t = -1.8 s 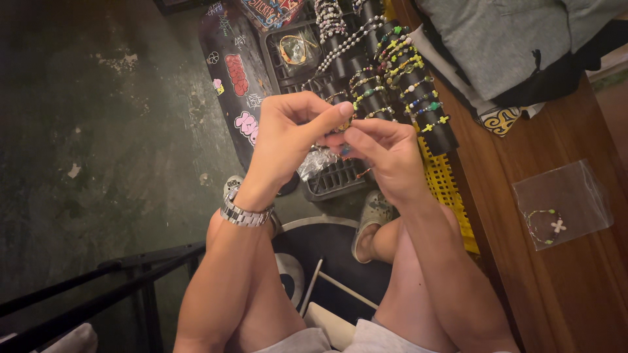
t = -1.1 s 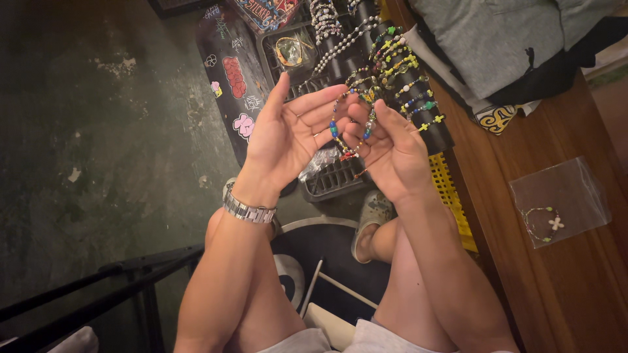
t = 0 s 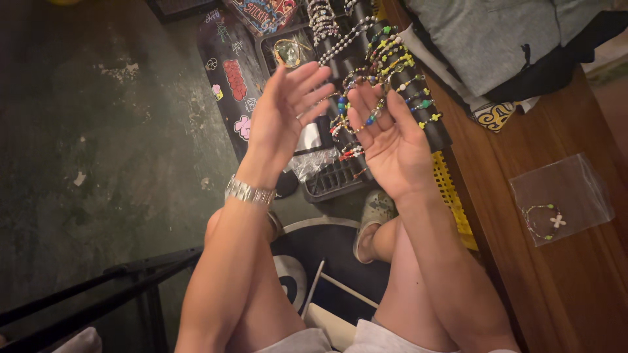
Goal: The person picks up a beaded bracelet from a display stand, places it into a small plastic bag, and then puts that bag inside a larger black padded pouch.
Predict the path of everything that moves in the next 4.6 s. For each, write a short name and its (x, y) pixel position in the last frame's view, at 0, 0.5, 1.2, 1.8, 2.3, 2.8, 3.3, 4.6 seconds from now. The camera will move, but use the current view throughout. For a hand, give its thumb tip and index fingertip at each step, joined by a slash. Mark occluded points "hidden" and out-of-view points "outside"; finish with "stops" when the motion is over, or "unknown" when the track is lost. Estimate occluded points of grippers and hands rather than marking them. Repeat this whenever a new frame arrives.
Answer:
beaded bracelet with blue beads: (360, 108) (362, 110) (364, 110) (368, 109) (383, 103) (372, 109) (368, 109) (378, 105)
black pouch with clear window: (310, 136) (310, 136) (314, 142) (315, 136) (318, 120) (302, 135) (295, 147) (318, 105)
left hand: (284, 66)/(318, 65) (302, 136)/(276, 127) (317, 145)/(291, 130) (308, 132)/(294, 125) (299, 101)/(293, 102) (284, 123)/(285, 121) (283, 133)/(281, 130) (293, 89)/(296, 89)
right hand: (392, 95)/(376, 90) (392, 94)/(376, 88) (392, 95)/(377, 90) (396, 92)/(380, 88) (410, 87)/(398, 81) (398, 91)/(386, 87) (389, 92)/(378, 90) (403, 90)/(390, 87)

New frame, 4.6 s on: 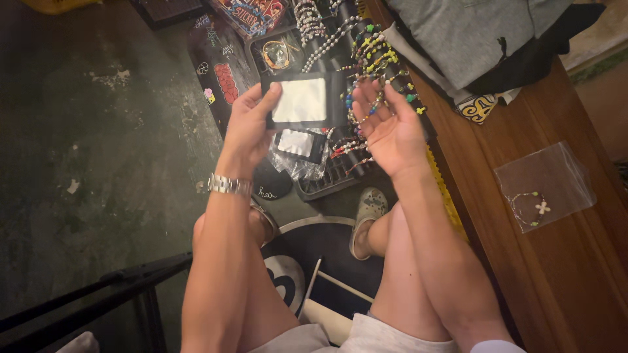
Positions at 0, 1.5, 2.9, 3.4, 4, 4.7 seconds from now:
black pouch with clear window: (303, 101) (319, 96) (327, 94) (310, 87) (329, 114) (329, 116)
left hand: (281, 88)/(285, 87) (353, 125)/(327, 113) (335, 117)/(334, 112) (342, 120)/(330, 106) (345, 129)/(337, 112) (321, 107)/(338, 112)
right hand: (387, 85)/(375, 83) (348, 110)/(363, 92) (338, 105)/(346, 101) (349, 103)/(349, 107) (344, 106)/(347, 110) (344, 108)/(343, 103)

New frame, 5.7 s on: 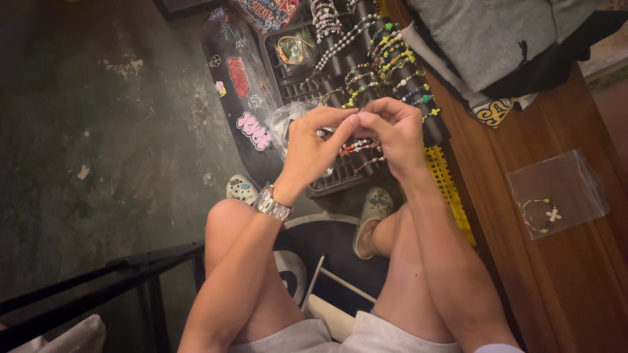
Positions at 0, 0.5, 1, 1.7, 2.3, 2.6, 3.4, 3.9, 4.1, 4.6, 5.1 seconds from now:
black pouch with clear window: (350, 122) (353, 119) (348, 112) (339, 100) (342, 129) (347, 129) (344, 102) (347, 127) (345, 125) (340, 132) (343, 122)
left hand: (356, 118)/(360, 112) (349, 115)/(349, 116) (346, 116)/(347, 118) (349, 120)/(344, 114) (345, 115)/(347, 119) (346, 120)/(347, 125) (343, 118)/(338, 125) (337, 125)/(339, 116) (338, 129)/(333, 129) (344, 120)/(342, 119) (350, 153)/(346, 88)
right hand: (357, 114)/(361, 116) (357, 116)/(364, 121) (361, 117)/(363, 120) (357, 111)/(356, 108) (351, 120)/(350, 119) (354, 122)/(353, 123) (353, 117)/(359, 121) (359, 123)/(357, 122) (350, 128)/(348, 131) (349, 127)/(339, 123) (359, 119)/(354, 112)

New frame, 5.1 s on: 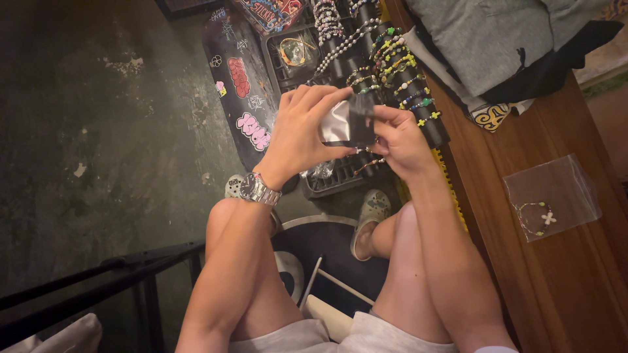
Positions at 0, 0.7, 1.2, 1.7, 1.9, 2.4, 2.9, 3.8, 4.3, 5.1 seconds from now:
beaded bracelet with blue beads: hidden hidden hidden (373, 116) (390, 105) (394, 95) (386, 100) (374, 100) hidden hidden
black pouch with clear window: (346, 122) (351, 132) (349, 126) (341, 119) (342, 117) (358, 120) (357, 119) (360, 117) (357, 115) (363, 114)
left hand: (353, 153)/(351, 88) (348, 156)/(359, 110) (342, 146)/(351, 100) (348, 127)/(343, 95) (351, 128)/(342, 94) (369, 134)/(354, 99) (373, 129)/(353, 99) (383, 140)/(356, 81) (371, 130)/(351, 89) (365, 115)/(356, 82)
right hand: (362, 119)/(357, 112) (351, 142)/(352, 129) (364, 128)/(355, 127) (377, 112)/(381, 99) (397, 96)/(404, 76) (410, 69)/(414, 53) (389, 83)/(394, 67) (379, 109)/(380, 90) (377, 106)/(372, 105) (378, 99)/(376, 96)

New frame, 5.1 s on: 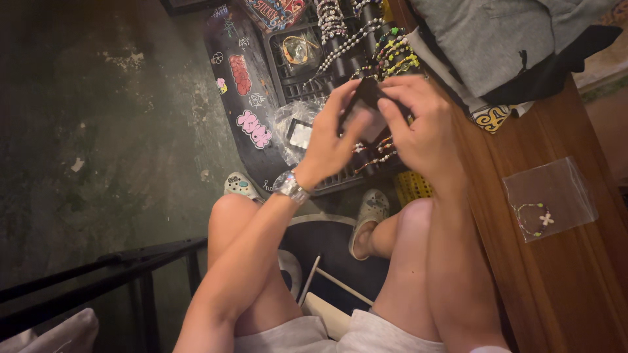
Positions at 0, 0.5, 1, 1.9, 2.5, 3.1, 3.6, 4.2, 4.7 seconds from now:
beaded bracelet with blue beads: hidden (360, 141) (360, 142) (363, 134) (358, 137) (359, 118) (364, 96) (356, 118) (359, 118)
black pouch with clear window: (366, 112) (361, 134) (360, 137) (365, 128) (359, 129) (360, 115) (366, 95) (360, 119) (364, 118)
left hand: (368, 113)/(359, 80) (343, 97)/(344, 101) (349, 105)/(347, 110) (350, 86)/(345, 99) (367, 91)/(360, 93) (347, 106)/(352, 102) (328, 100)/(339, 102) (354, 110)/(346, 113) (322, 86)/(340, 105)
right hand: (382, 97)/(380, 94) (377, 100)/(381, 86) (375, 102)/(377, 101) (380, 83)/(387, 100) (362, 88)/(368, 92) (394, 77)/(388, 93) (412, 91)/(405, 92) (367, 112)/(366, 109) (407, 100)/(399, 124)

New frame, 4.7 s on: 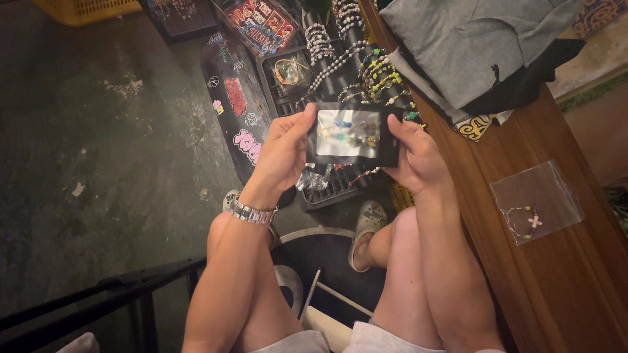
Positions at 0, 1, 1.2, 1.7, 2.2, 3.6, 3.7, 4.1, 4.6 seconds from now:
beaded bracelet with blue beads: (347, 133) (339, 123) (342, 127) (348, 135) (353, 142) (615, 222) outside (617, 236) (546, 212)
black pouch with clear window: (352, 133) (346, 123) (340, 126) (339, 124) (355, 141) (623, 226) outside (623, 240) (549, 211)
left hand: (311, 106)/(330, 122) (296, 99)/(320, 107) (300, 102)/(320, 106) (310, 109)/(318, 92) (338, 132)/(345, 129) outside/(611, 213) outside/(618, 221) outside/(609, 225) (538, 207)/(524, 200)
right hand: (391, 115)/(385, 138) (362, 128)/(360, 114) (356, 132)/(346, 131) (356, 133)/(354, 128) (371, 121)/(376, 109) outside outside outside (571, 199)/(577, 194)

